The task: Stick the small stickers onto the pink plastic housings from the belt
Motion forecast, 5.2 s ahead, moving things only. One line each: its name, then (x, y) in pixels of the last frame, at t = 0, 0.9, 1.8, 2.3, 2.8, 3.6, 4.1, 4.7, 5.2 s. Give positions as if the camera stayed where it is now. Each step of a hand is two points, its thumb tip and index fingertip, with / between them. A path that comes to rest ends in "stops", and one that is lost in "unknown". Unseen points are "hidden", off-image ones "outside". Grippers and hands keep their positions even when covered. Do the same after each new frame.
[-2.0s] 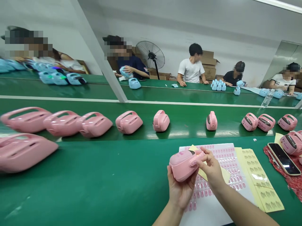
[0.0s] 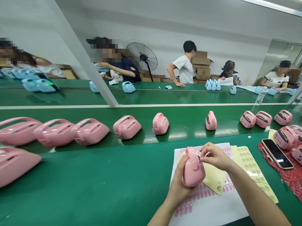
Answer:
pink plastic housing with handle: (193, 168) (188, 174) (198, 190) (233, 117) (231, 120) stops
pink plastic housing with handle: (211, 121) (211, 121) (211, 121) (211, 121) (211, 120) (177, 179) (176, 179) (165, 186) (161, 186)
nearly empty yellow sticker backing sheet: (209, 174) (209, 174) (209, 174) hidden hidden (187, 176) stops
left hand: (197, 179)/(188, 157) (194, 180)/(187, 159) (194, 211)/(191, 171) unknown
right hand: (200, 159)/(202, 158) (195, 170)/(193, 171) (201, 167)/(204, 167) (237, 119)/(236, 119) (211, 120)/(212, 118) (211, 183)/(208, 183) (208, 199)/(208, 196) (176, 179)/(178, 179) (173, 181)/(172, 185)

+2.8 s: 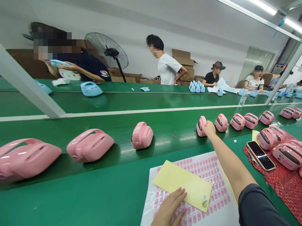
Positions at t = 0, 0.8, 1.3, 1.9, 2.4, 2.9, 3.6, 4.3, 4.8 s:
pink plastic housing with handle: (202, 127) (171, 205) (169, 204) (158, 218) (153, 221) (126, 217) (123, 215) outside outside
right hand: (201, 126)/(202, 124) (206, 196)/(203, 196) (205, 216)/(205, 212) (168, 206)/(172, 204) (165, 209)/(164, 214) (192, 196)/(189, 200) (166, 179)/(168, 182) (134, 213)/(138, 216) (172, 170)/(168, 168)

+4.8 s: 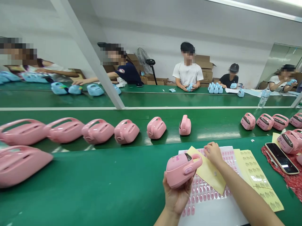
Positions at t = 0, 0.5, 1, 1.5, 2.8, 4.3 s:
pink plastic housing with handle: (182, 170) (192, 169) (198, 176) (197, 176) (225, 123) (226, 125)
nearly empty yellow sticker backing sheet: (207, 170) (207, 170) (207, 170) (207, 170) (196, 171) (187, 178)
left hand: (167, 171)/(180, 161) (197, 180)/(182, 157) (195, 188)/(195, 163) (195, 187)/(193, 163) (202, 199)/(205, 178) (198, 198)/(200, 185)
right hand: (205, 149)/(203, 147) (205, 151)/(206, 154) (199, 172)/(201, 173) (200, 172)/(197, 173) (227, 126)/(227, 121) (241, 153)/(238, 153)

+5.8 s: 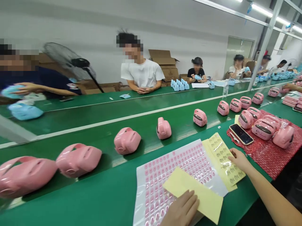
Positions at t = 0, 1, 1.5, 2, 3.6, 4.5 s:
pink plastic housing with handle: (127, 141) (127, 141) (127, 141) (127, 141) (127, 144) (160, 185)
yellow sheet of small stickers: (224, 159) hidden hidden (221, 166) (209, 171) (209, 171)

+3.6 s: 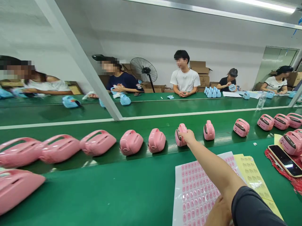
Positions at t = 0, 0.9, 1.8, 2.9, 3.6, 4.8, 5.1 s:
pink plastic housing with handle: (181, 135) (203, 178) (201, 174) (202, 174) (202, 175) (181, 173) (181, 173)
left hand: (238, 213)/(244, 205) (199, 178)/(198, 169) (196, 174)/(196, 164) (197, 173)/(196, 162) (200, 178)/(194, 168) (165, 174)/(177, 161) (165, 173)/(177, 161)
right hand: (175, 130)/(178, 130) (246, 182)/(241, 170) (245, 153)/(243, 155) (246, 148)/(247, 152) (208, 171)/(211, 173) (231, 155)/(227, 150) (206, 158)/(202, 154)

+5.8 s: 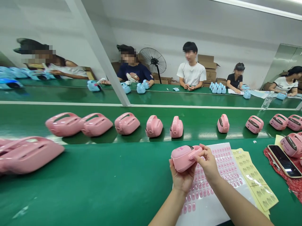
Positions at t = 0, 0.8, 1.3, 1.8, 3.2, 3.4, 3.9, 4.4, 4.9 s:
pink plastic housing with handle: (185, 158) (186, 158) (180, 156) (203, 164) (206, 168) (210, 134) (217, 124) stops
pink plastic housing with handle: (176, 127) (176, 127) (176, 127) (176, 127) (176, 127) (176, 127) (176, 127) (191, 153) (199, 157)
left hand: (172, 158)/(184, 148) (174, 157)/(185, 149) (167, 157)/(174, 148) (207, 177)/(201, 151) (207, 184)/(199, 153) (207, 170)/(204, 160) (208, 176)/(211, 174) (179, 166)/(187, 154) (184, 156)/(188, 150)
right hand: (192, 156)/(196, 159) (194, 157)/(198, 156) (199, 151)/(197, 150) (208, 152)/(210, 152) (210, 149)/(213, 154) (215, 131)/(217, 133) (191, 123)/(195, 119) unknown

